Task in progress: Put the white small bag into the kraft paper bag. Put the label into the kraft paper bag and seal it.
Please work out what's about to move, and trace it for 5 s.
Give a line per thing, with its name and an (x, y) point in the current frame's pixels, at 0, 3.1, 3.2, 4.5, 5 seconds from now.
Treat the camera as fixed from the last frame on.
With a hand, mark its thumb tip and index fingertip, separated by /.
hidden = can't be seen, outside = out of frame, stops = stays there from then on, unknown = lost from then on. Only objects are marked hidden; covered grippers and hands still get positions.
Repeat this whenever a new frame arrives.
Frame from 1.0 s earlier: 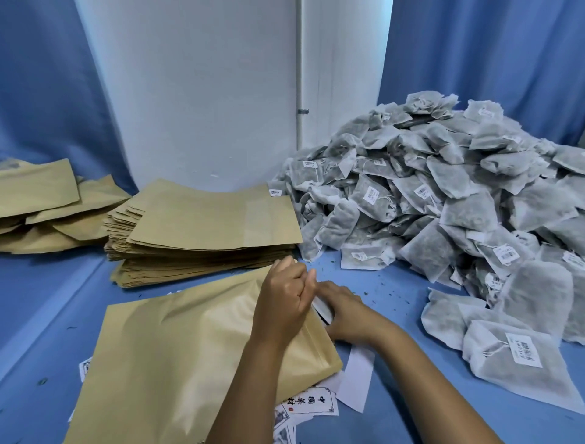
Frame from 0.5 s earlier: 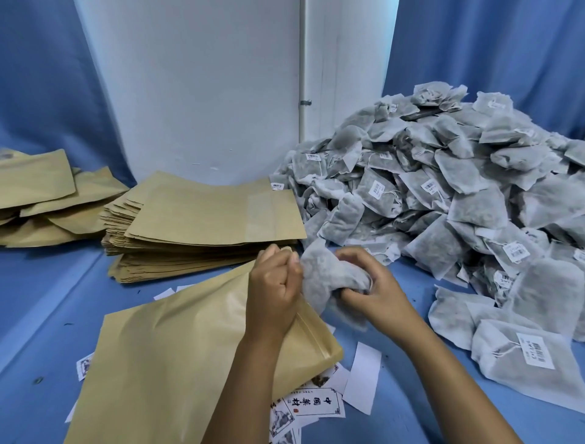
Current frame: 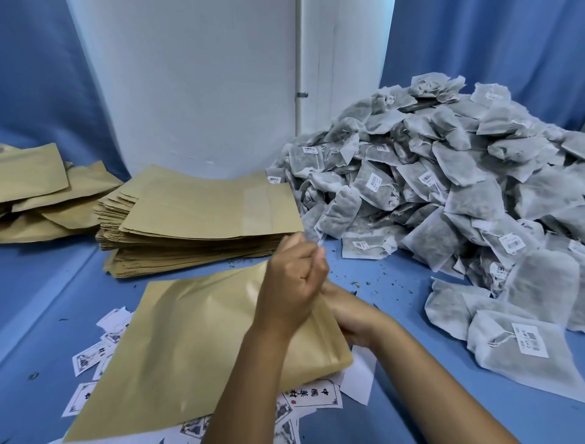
kraft paper bag: (208, 352) (281, 232) (293, 228) (289, 239) (290, 236)
left hand: (316, 242)/(311, 281) (343, 253)/(338, 232) (290, 248)/(243, 234) (281, 278)/(273, 279) (283, 297)/(274, 292)

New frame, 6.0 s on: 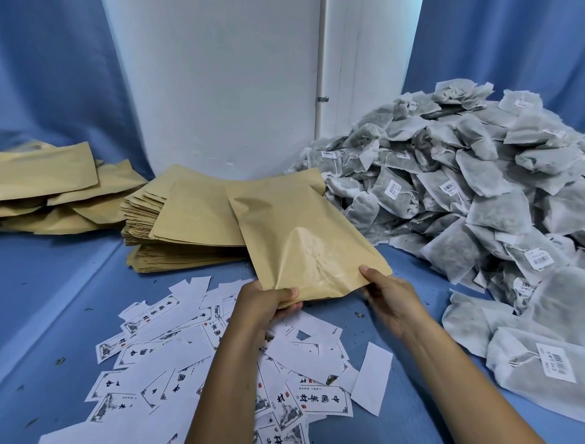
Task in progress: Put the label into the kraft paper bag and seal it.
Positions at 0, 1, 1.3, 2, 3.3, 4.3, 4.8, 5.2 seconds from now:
kraft paper bag: (300, 237) (307, 241) (310, 241) stops
left hand: (298, 293)/(288, 287) (311, 291)/(303, 281) (314, 290)/(305, 282) (311, 289)/(304, 284) (313, 299)/(311, 300) (312, 293)/(307, 305) stops
right hand: (357, 269)/(360, 272) (342, 276)/(342, 274) (336, 283)/(336, 277) (349, 272)/(351, 271) (323, 294)/(328, 298) (327, 289)/(330, 285) (337, 284)/(342, 279) (345, 279)/(346, 272)

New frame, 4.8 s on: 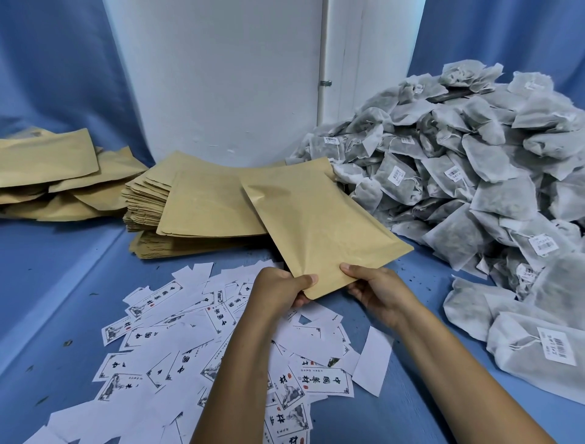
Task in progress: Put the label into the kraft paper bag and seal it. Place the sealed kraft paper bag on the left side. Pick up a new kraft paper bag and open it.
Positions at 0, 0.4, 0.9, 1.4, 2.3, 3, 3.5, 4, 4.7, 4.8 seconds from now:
kraft paper bag: (316, 227) (317, 227) (320, 228) (324, 229) (284, 201) (129, 165) stops
kraft paper bag: (212, 202) (212, 202) (212, 202) (212, 202) (212, 202) (280, 204) (281, 204) (239, 180) (247, 248) (257, 260)
left hand: (314, 276)/(308, 290) (314, 275)/(306, 291) (318, 278)/(311, 292) (323, 279)/(311, 291) (244, 251)/(249, 244) (63, 187)/(62, 183) (118, 200)/(128, 208) (173, 208)/(163, 197) (179, 188)/(171, 177) (224, 246)/(227, 248)
right hand: (339, 270)/(344, 265) (347, 265)/(348, 258) (373, 257)/(376, 252) (398, 251)/(401, 251) (313, 230)/(316, 224) (171, 243)/(188, 204) (202, 199)/(207, 210) (262, 186)/(253, 197) (259, 311)/(259, 322) (279, 273)/(276, 281)

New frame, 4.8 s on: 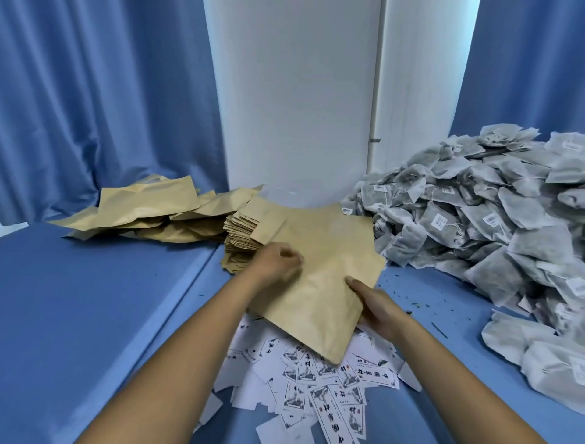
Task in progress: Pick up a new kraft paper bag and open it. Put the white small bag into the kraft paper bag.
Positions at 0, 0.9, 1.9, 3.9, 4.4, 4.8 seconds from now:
kraft paper bag: (315, 284) (299, 334) (304, 337) (287, 335) (294, 335) (290, 331)
left hand: (303, 266)/(304, 267) (397, 296)/(375, 308) (374, 281)/(374, 302) (378, 295)/(382, 299) (379, 283)/(380, 289) (393, 257)/(389, 265)
right hand: (341, 289)/(337, 296) (386, 283)/(377, 295) (372, 297)/(366, 289) unknown

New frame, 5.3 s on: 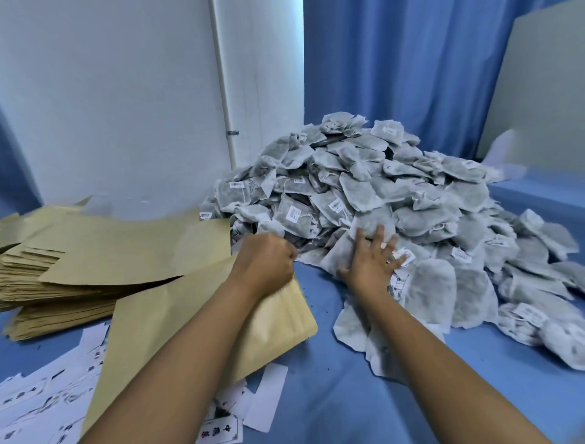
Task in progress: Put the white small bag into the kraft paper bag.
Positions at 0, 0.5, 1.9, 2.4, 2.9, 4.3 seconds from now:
kraft paper bag: (187, 339) (191, 337) (166, 344) (150, 359) (175, 370) (118, 343)
left hand: (281, 256)/(274, 263) (279, 268)/(275, 276) (240, 265)/(239, 273) (227, 266)/(229, 275) (263, 282)/(265, 292) (230, 284)/(232, 292)
right hand: (339, 269)/(361, 227) (344, 264)/(350, 244) (234, 294)/(229, 297) (273, 271)/(262, 272) (335, 271)/(328, 267) (219, 299)/(205, 303)

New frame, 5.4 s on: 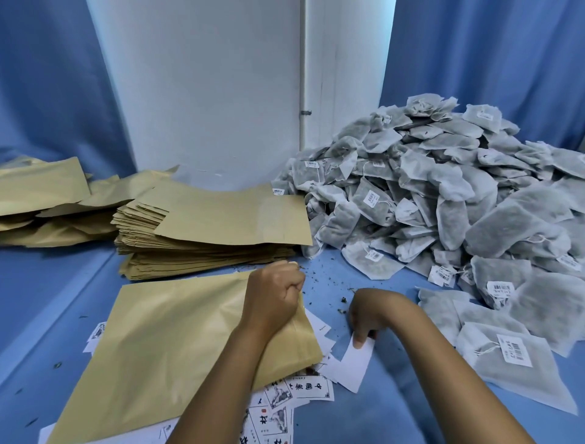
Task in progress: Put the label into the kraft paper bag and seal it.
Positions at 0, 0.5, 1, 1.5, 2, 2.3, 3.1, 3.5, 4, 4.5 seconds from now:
kraft paper bag: (187, 352) (191, 344) (212, 337) (188, 342) (232, 229) (265, 242) (270, 241) (273, 240) (282, 241) (282, 242)
white paper label: (355, 363) (296, 293) hidden hidden hidden hidden hidden hidden hidden hidden
left hand: (289, 287)/(289, 292) (277, 278)/(276, 288) (290, 274)/(290, 283) (289, 273)/(280, 254) (309, 272)/(311, 230) (277, 289)/(280, 252) (258, 284)/(246, 277) (263, 282)/(250, 274) (272, 279)/(259, 271) (276, 280)/(263, 269)
right hand: (357, 349)/(365, 336) (301, 273)/(302, 274) (332, 292)/(303, 298) (302, 259)/(282, 287) (326, 240)/(310, 229) (318, 270)/(315, 273) (333, 267)/(335, 269) (325, 270)/(331, 271) (309, 277)/(314, 270) (296, 283)/(300, 278)

